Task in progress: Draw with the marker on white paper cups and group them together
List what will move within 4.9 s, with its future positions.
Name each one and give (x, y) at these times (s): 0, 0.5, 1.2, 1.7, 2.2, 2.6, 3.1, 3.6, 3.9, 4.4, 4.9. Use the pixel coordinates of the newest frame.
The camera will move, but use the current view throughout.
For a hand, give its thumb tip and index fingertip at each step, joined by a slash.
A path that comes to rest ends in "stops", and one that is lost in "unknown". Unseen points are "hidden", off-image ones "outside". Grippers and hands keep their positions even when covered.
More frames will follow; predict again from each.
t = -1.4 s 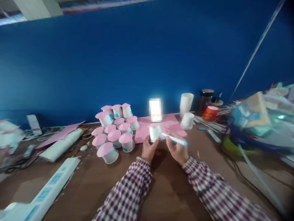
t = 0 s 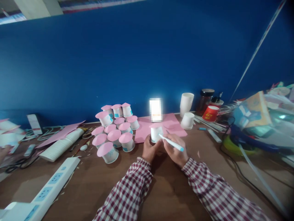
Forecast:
white marker with blue end: (172, 143) (171, 145) (170, 144) (170, 144) (170, 144) (170, 145) (171, 144) (174, 144) (171, 145) (177, 138) (173, 143)
right hand: (165, 140)/(163, 137) (164, 142)/(161, 139) (165, 142)/(162, 138) (165, 142)/(161, 138) (164, 142)/(161, 138) (164, 142)/(161, 138) (165, 141)/(161, 137) (168, 138)/(165, 133) (166, 139)/(163, 133) (169, 136)/(166, 134) (165, 139)/(165, 135)

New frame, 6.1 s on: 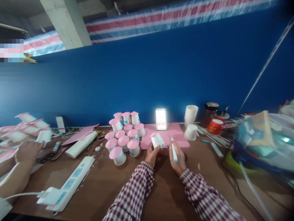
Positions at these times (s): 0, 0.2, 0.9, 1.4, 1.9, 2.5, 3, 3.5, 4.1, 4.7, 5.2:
white paper cup with pink top: (158, 141) (157, 141) (158, 141) (158, 142) (159, 142) (158, 142) (160, 145) stops
white marker with blue end: (174, 152) (173, 153) (172, 153) (171, 154) (168, 153) (174, 154) stops
left hand: (160, 145)/(159, 141) (159, 145)/(159, 141) (160, 145)/(160, 142) (161, 146)/(159, 143) (163, 146)/(160, 143) (161, 146)/(160, 144) (165, 151)/(160, 144) (166, 152)/(160, 143) stops
right hand: (171, 146)/(169, 141) (170, 147)/(168, 144) (169, 147)/(167, 143) (167, 149)/(166, 146) (167, 150)/(165, 143) (168, 150)/(166, 144) (166, 153)/(166, 151) stops

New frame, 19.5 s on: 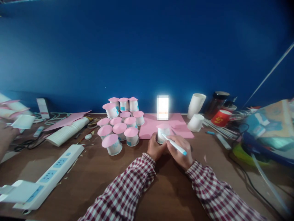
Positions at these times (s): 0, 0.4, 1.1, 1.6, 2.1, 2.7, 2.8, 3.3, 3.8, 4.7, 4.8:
right hand: (169, 142)/(167, 138) (169, 142)/(167, 139) (169, 141)/(167, 139) (170, 140)/(169, 138) (170, 140)/(169, 138) (169, 141)/(167, 139) (169, 141)/(168, 139) (169, 141)/(167, 139) (170, 140)/(169, 138) (173, 139)/(173, 136) (172, 139)/(172, 137)

